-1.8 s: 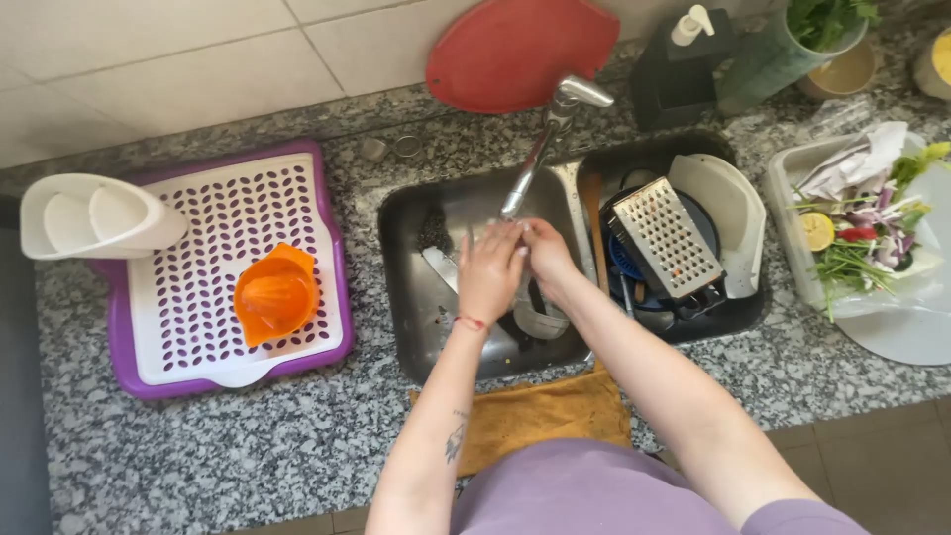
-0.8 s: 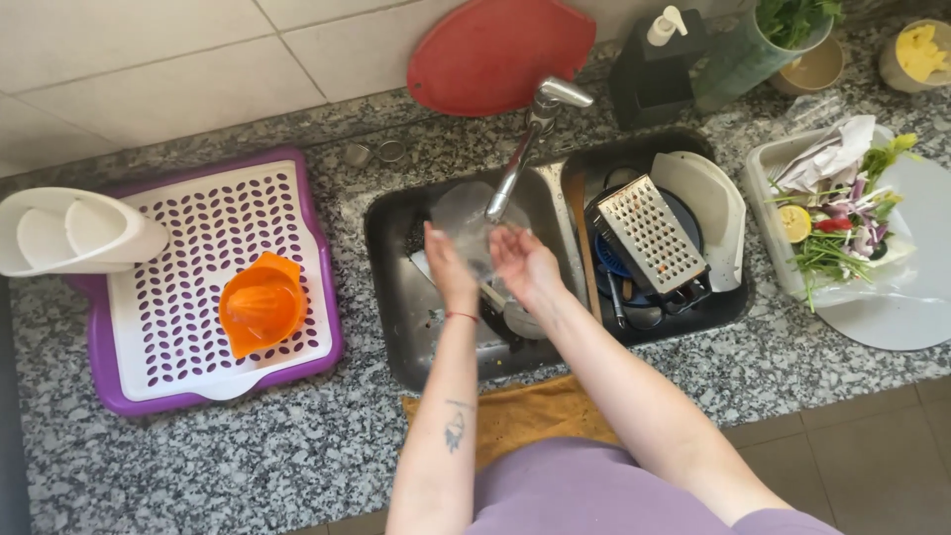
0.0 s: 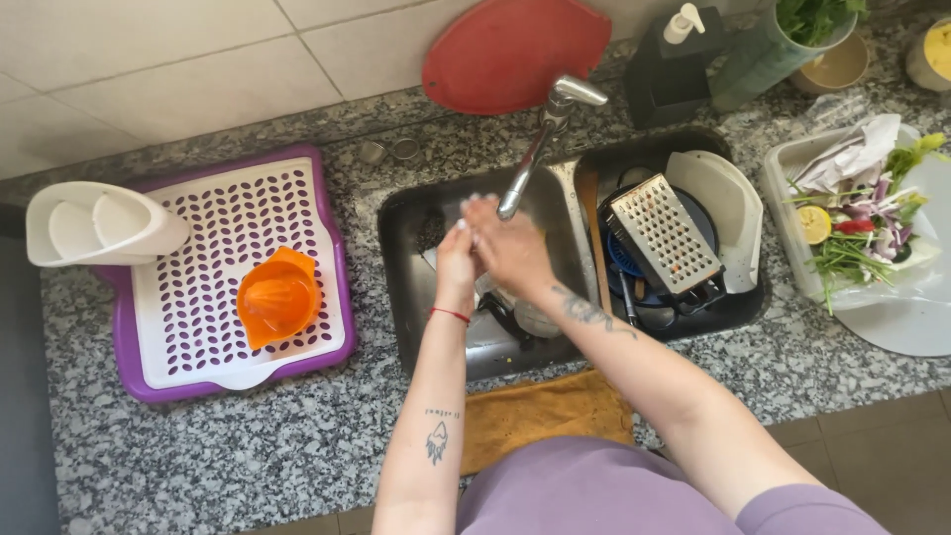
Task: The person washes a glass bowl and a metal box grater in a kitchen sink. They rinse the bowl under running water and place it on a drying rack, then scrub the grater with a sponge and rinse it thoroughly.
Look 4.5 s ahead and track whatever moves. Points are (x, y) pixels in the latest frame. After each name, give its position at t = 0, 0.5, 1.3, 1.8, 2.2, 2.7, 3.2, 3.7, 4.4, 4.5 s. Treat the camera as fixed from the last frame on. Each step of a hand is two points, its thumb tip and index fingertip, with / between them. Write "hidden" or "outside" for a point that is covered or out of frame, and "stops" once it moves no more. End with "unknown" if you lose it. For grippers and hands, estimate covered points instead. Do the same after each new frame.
clear glass bowl: (483, 245) (513, 260) (490, 287) (480, 315) (444, 310) (318, 202) (360, 142) (364, 151) stops
small white bowl: (538, 318) (538, 318) (538, 318) hidden hidden hidden hidden (525, 288) (487, 235) (478, 235)
small metal ring: (406, 147) (406, 147) (406, 147) (406, 147) (406, 147) (404, 142) (484, 128) stops
left hand: (465, 222)/(476, 218) (497, 307)/(493, 290) (515, 316)/(450, 250) (500, 344)/(444, 291) (447, 322)/(397, 287) (304, 252)/(266, 235) (348, 180)/(317, 173) (399, 224)/(369, 206) (456, 215)/(473, 225) (448, 216)/(464, 229)
right hand: (477, 237)/(465, 210) (547, 250)/(545, 229) (525, 266)/(523, 274) (541, 288)/(528, 317) (489, 316)/(491, 326) (400, 183)/(396, 174) (456, 206)/(439, 174) (532, 271)/(536, 273) (518, 253)/(524, 252) (516, 244)/(529, 241)

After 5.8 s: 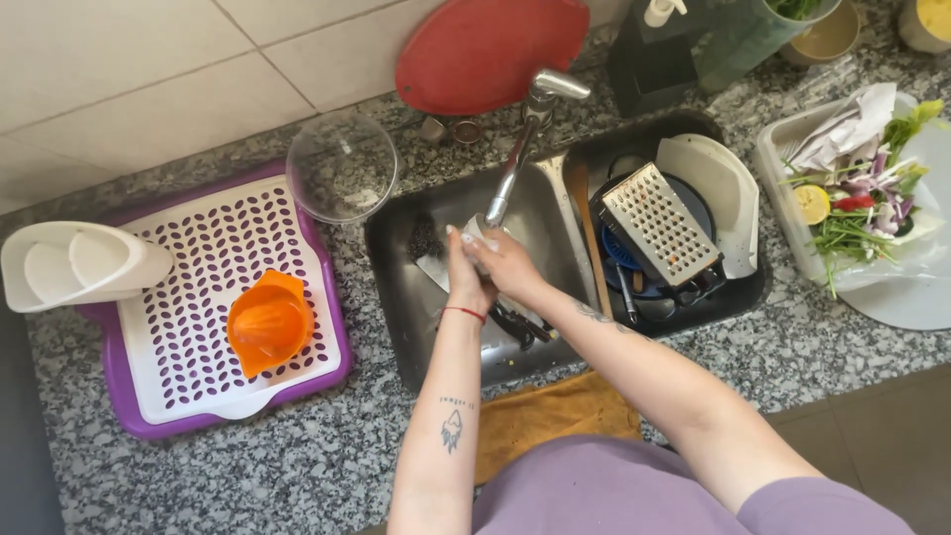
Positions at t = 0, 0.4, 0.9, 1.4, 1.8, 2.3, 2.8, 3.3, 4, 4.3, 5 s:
small white bowl: (478, 238) (479, 238) (475, 244) (473, 240) (482, 243) (498, 224) (479, 249) (494, 253) (503, 247) (478, 283) (364, 177)
yellow sponge: hidden (516, 210) (514, 219) (512, 227) hidden hidden hidden hidden hidden (527, 240) (527, 240)
left hand: (458, 233)/(489, 240) (468, 244)/(469, 239) (472, 252)/(471, 240) (448, 250)/(448, 242) (440, 242)/(455, 234) (503, 237)/(482, 198) (441, 235)/(469, 238) (455, 247)/(462, 230) (513, 266)/(473, 221) (471, 304)/(458, 277) (385, 191)/(365, 159)
right hand: (466, 242)/(471, 237) (515, 208)/(518, 193) (462, 250)/(469, 240) (518, 234)/(512, 221) (505, 202)/(490, 216) (514, 196)/(500, 220) (503, 245)/(505, 236) (521, 237)/(509, 214) (546, 239)/(533, 241) (511, 301)/(507, 287) (661, 261)/(704, 207)

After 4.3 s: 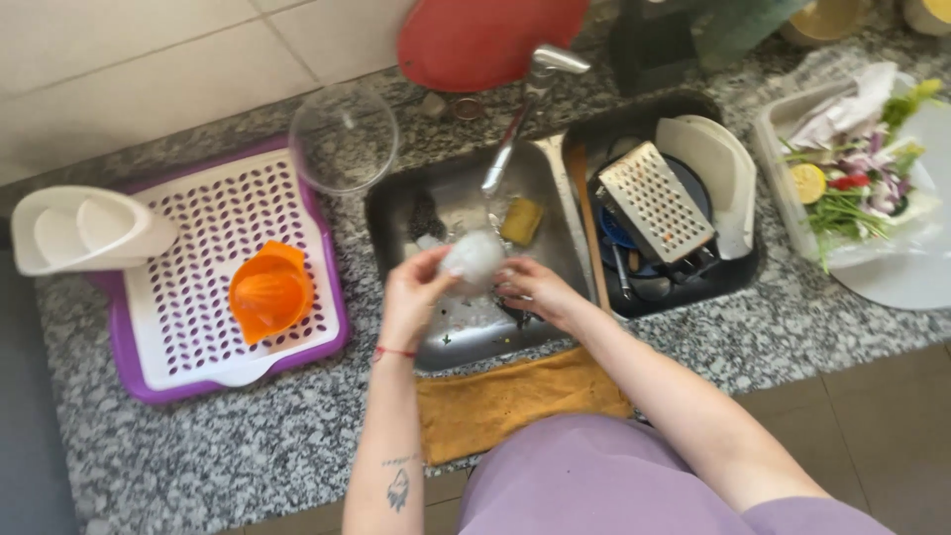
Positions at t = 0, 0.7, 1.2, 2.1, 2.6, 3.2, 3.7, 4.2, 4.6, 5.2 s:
small white bowl: (474, 260) (363, 149) (356, 151) stops
metal box grater: (655, 205) (665, 186) (496, 274) (462, 270) (488, 259) (475, 258) (425, 300) (482, 241) (492, 219) (476, 229)
yellow sponge: (520, 221) (520, 221) (520, 221) (453, 235) (480, 236) (486, 235) hidden hidden hidden hidden
steel wool scrubber: (423, 215) (423, 215) (423, 215) (423, 215) (423, 215) (423, 215) (417, 229) (510, 191) (473, 252) (470, 272)
left hand: (463, 273)/(452, 246) (381, 158)/(361, 124) (432, 234)/(457, 248) (475, 309)/(460, 267) (491, 300)/(479, 275) (487, 290)/(490, 293) (448, 330)/(445, 345) (430, 223)/(473, 219) (425, 209)/(486, 209) (387, 207)/(466, 200)
right hand: (505, 275)/(502, 263) (653, 236)/(697, 183) (530, 267)/(517, 263) (451, 240)/(444, 219) (461, 251)/(477, 245) (468, 222)/(491, 222) (426, 239)/(401, 239) (502, 189)/(503, 171) (482, 242)/(472, 240) (470, 264)/(464, 261)

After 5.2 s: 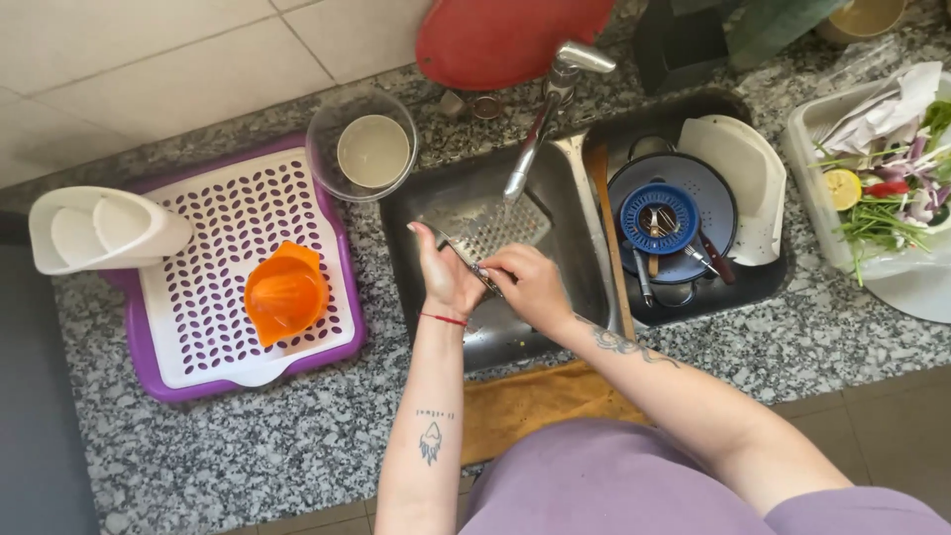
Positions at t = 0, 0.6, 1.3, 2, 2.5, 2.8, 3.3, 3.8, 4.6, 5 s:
metal box grater: (496, 235) (503, 229) (486, 241) (497, 268) (500, 266) (500, 271) (500, 269) (490, 265) (488, 279) (479, 280)
steel wool scrubber: (487, 276) (457, 261) (460, 284) (520, 214) (528, 209) (523, 212) (499, 242) (539, 224) (522, 220) (510, 220)
left hand: (405, 211)/(485, 204) (398, 237)/(473, 221) (427, 262)/(470, 252) (454, 265)/(486, 257) (463, 262)/(494, 257) (470, 270)/(495, 264) (471, 271)/(492, 262) (472, 272)/(480, 261) (489, 287)/(483, 275) (479, 299)/(471, 285)
right hand: (488, 269)/(482, 266) (456, 260)/(454, 262) (465, 297)/(459, 283) (518, 206)/(521, 199) (526, 217)/(526, 208) (513, 219)/(518, 213) (499, 248)/(495, 242) (544, 225)/(539, 222) (525, 225)/(525, 219) (511, 219)/(510, 214)

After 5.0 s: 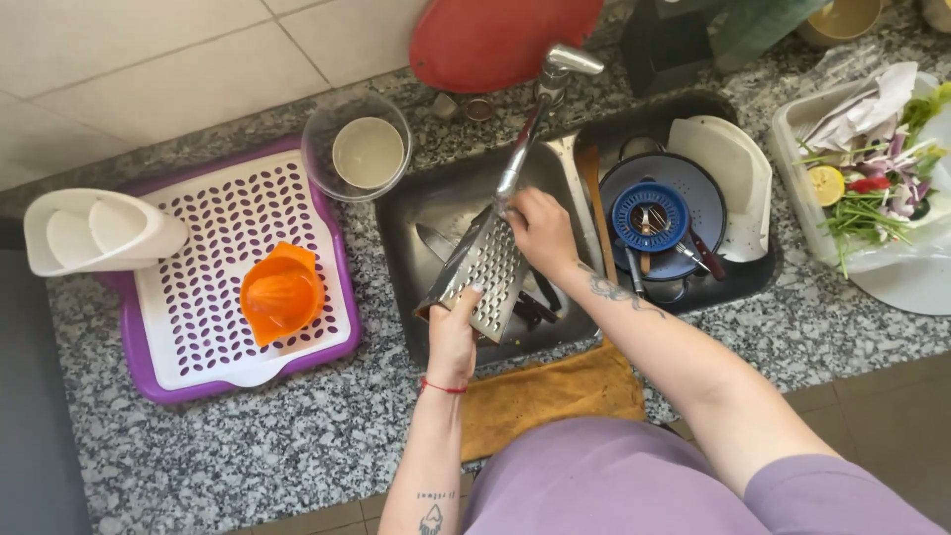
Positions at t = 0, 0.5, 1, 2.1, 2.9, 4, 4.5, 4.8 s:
metal box grater: (478, 273) (452, 269) (472, 272) (501, 277) (497, 291) (504, 284) (513, 266) (504, 290)
steel wool scrubber: (510, 213) (500, 229) (511, 218) (519, 269) (531, 271) (513, 252) (486, 288) (510, 253)
left hand: (478, 292)/(471, 279) (450, 283)/(440, 266) (471, 280)/(461, 265) (469, 279)/(484, 273) (469, 291)/(482, 290) (478, 258)/(475, 276) (457, 276)/(486, 284) (452, 263)/(497, 272)
right hand: (510, 212)/(509, 207) (502, 228)/(500, 222) (514, 221)/(515, 216) (518, 269)/(523, 272) (530, 270)/(532, 272) (504, 258)/(513, 259) (485, 300)/(495, 296) (501, 253)/(511, 255)

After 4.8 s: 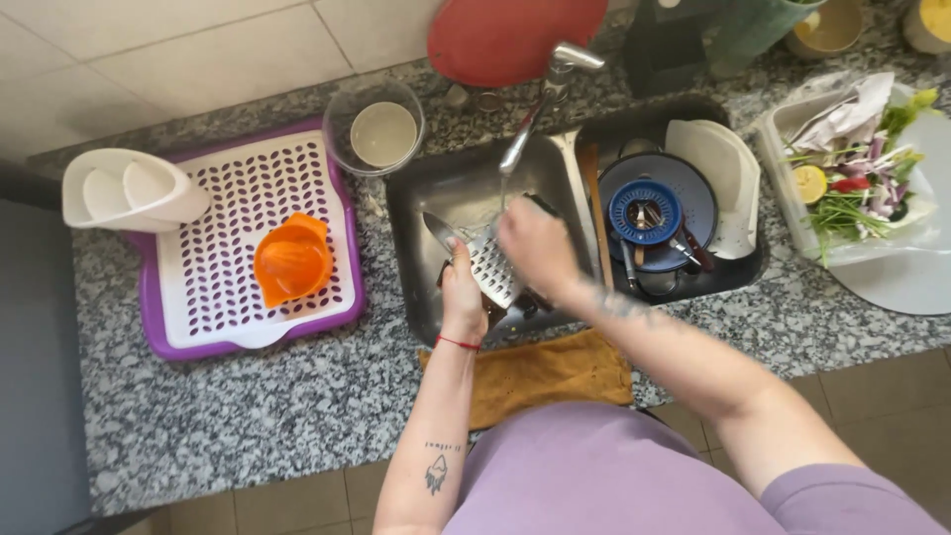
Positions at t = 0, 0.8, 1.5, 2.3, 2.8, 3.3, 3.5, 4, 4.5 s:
metal box grater: (496, 259) (488, 238) (494, 247) (477, 213) (472, 203) (473, 215) (487, 200) (479, 219) (472, 211)
steel wool scrubber: (504, 224) (524, 222) (519, 245) (552, 181) (501, 184) (507, 189) hidden hidden hidden
left hand: (449, 228)/(491, 243) (437, 229)/(477, 242) (449, 236)/(479, 254) (508, 231)/(496, 233) (508, 232)/(502, 228) (494, 231)/(491, 229) (508, 251)/(461, 162) (487, 255)/(470, 174) (493, 246)/(488, 164)
right hand: (496, 224)/(505, 227) (517, 221)/(523, 227) (514, 244)/(522, 248) (555, 178)/(553, 177) (499, 183)/(500, 180) (492, 195)/(508, 195) (506, 194)/(514, 210) (489, 199)/(500, 211) (517, 224)/(503, 229)

